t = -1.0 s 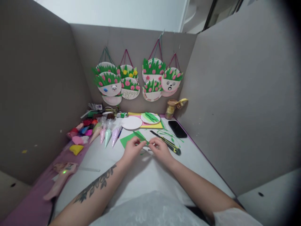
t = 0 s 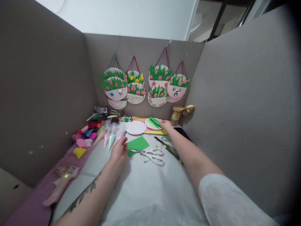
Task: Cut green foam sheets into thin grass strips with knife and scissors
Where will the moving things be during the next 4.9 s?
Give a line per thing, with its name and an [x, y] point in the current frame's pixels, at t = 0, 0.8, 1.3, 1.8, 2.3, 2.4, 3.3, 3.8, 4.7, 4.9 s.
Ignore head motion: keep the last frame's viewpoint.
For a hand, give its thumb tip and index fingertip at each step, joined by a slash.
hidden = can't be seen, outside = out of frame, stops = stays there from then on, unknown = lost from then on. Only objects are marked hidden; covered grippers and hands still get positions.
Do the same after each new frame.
white scissors: [150, 154] [151, 153] [158, 154] [172, 151] stops
thin green scrap: [147, 161] [147, 161] [147, 161] [147, 161] [157, 164] [166, 140] hidden hidden hidden hidden
left hand: [126, 137]/[125, 138] [130, 150]/[131, 144] [134, 153]/[135, 150] [134, 152]/[135, 153] [134, 153]/[135, 154] [134, 153]/[135, 153] [135, 151]/[135, 154] [135, 149]/[136, 151] stops
right hand: [160, 122]/[161, 125] [156, 157]/[153, 150] [157, 158]/[153, 155] [168, 140]/[166, 140] [158, 152]/[156, 154] [168, 141]/[165, 141] [146, 153]/[145, 154] [143, 147]/[143, 149] [146, 147]/[148, 148] [150, 143]/[150, 145]

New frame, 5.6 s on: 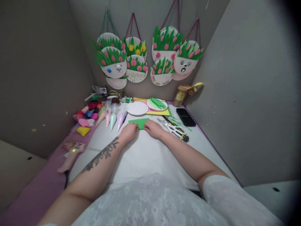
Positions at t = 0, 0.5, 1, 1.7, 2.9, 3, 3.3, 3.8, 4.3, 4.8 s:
left hand: [136, 128]/[137, 130] [136, 127]/[136, 129] [135, 127]/[135, 128] [127, 129]/[128, 128] [129, 133]/[128, 136] [127, 134]/[127, 136] [133, 131]/[134, 127] [137, 136]/[134, 134] [133, 134]/[129, 137] [133, 128]/[134, 128]
right hand: [144, 128]/[144, 129] [145, 126]/[146, 127] [145, 126]/[146, 126] [151, 125]/[151, 124] [155, 130]/[153, 132] [155, 130]/[154, 131] [150, 129]/[145, 127] [149, 134]/[143, 129] [155, 132]/[152, 131] [148, 129]/[148, 130]

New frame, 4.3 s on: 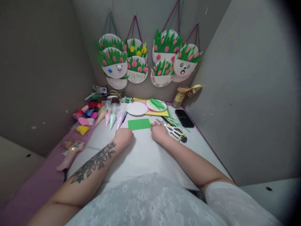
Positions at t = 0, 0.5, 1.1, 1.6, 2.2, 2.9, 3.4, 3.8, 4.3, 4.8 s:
left hand: [133, 134]/[128, 136] [133, 127]/[134, 128] [136, 128]/[136, 129] [132, 128]/[133, 130] [136, 129]/[135, 130] [130, 130]/[132, 132] [133, 129]/[131, 130] [130, 128]/[128, 129] [136, 131]/[138, 132] [137, 132]/[138, 131]
right hand: [154, 132]/[151, 131] [147, 129]/[147, 130] [145, 127]/[144, 128] [147, 127]/[147, 128] [143, 128]/[143, 129] [149, 128]/[149, 129] [147, 127]/[147, 128] [150, 127]/[150, 126] [150, 130]/[142, 129] [145, 132]/[140, 131]

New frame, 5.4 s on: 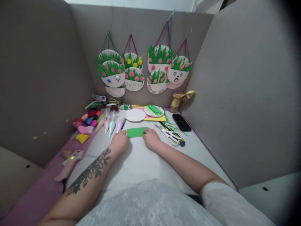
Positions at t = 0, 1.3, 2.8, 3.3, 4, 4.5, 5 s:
black and yellow utility knife: [173, 134] [173, 134] [173, 134] [174, 134] [187, 114] [168, 129] [164, 135]
left hand: [127, 139]/[126, 141] [137, 139]/[139, 137] [129, 136]/[128, 136] [131, 137]/[131, 139] [131, 137]/[130, 139] [128, 134]/[128, 136] [130, 131]/[130, 132]
right hand: [146, 138]/[143, 139] [153, 139]/[151, 138] [174, 127]/[174, 129] [170, 135]/[172, 133] [179, 118]/[181, 116] [167, 135]/[170, 131] [159, 131]/[160, 132]

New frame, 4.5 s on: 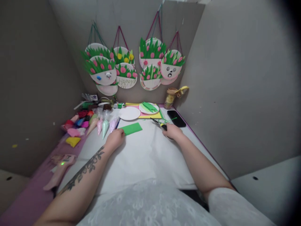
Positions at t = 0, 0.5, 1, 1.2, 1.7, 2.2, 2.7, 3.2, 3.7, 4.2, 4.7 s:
black and yellow utility knife: [163, 126] [159, 133] [156, 129] [156, 131] [157, 131] [155, 131] [154, 133] [153, 130] [152, 129] [152, 130] [151, 132]
left hand: [122, 134]/[123, 136] [125, 131]/[125, 132] [135, 133]/[133, 133] [136, 132]/[134, 134] [133, 133]/[136, 133] [135, 133]/[136, 133] [135, 133]/[136, 132] [132, 134]/[135, 133] [130, 137]/[137, 133] [132, 137]/[137, 133] [127, 141]/[133, 138]
right hand: [163, 132]/[165, 128] [154, 129]/[155, 130] [161, 133]/[157, 128] [162, 134]/[157, 129] [164, 133]/[157, 129] [163, 133]/[156, 130] [162, 134]/[155, 132] [161, 131]/[155, 128] [159, 129]/[153, 127] [160, 132]/[153, 129] [158, 133]/[152, 130]

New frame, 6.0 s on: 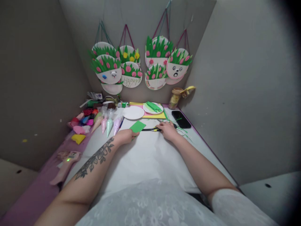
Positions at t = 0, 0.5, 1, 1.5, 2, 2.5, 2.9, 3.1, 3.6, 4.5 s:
white scissors: [180, 132] [180, 132] [180, 132] [180, 132] [180, 132] [180, 132] [180, 132] [180, 132] [180, 132] [171, 127]
black and yellow utility knife: [155, 130] [153, 133] [149, 136] [156, 130] [159, 128] [154, 134] [162, 138] stops
narrow folded green strip: hidden hidden hidden hidden [142, 128] [158, 127] [153, 128] [153, 124] [136, 125] [124, 121]
left hand: [134, 137]/[138, 134] [134, 137]/[138, 135] [135, 137]/[138, 135] [133, 134]/[137, 134] [135, 131]/[134, 134] [146, 134]/[144, 139] [143, 132]/[141, 138] [140, 129]/[138, 135] [144, 128]/[141, 133] [135, 121]/[133, 126]
right hand: [162, 130]/[155, 127] [161, 133]/[153, 130] [156, 137]/[148, 134] [161, 134]/[154, 128] [160, 131]/[158, 127] [149, 131]/[151, 136] [160, 122]/[163, 127] [164, 120]/[167, 124] [149, 134]/[150, 135] [174, 135]/[176, 132]

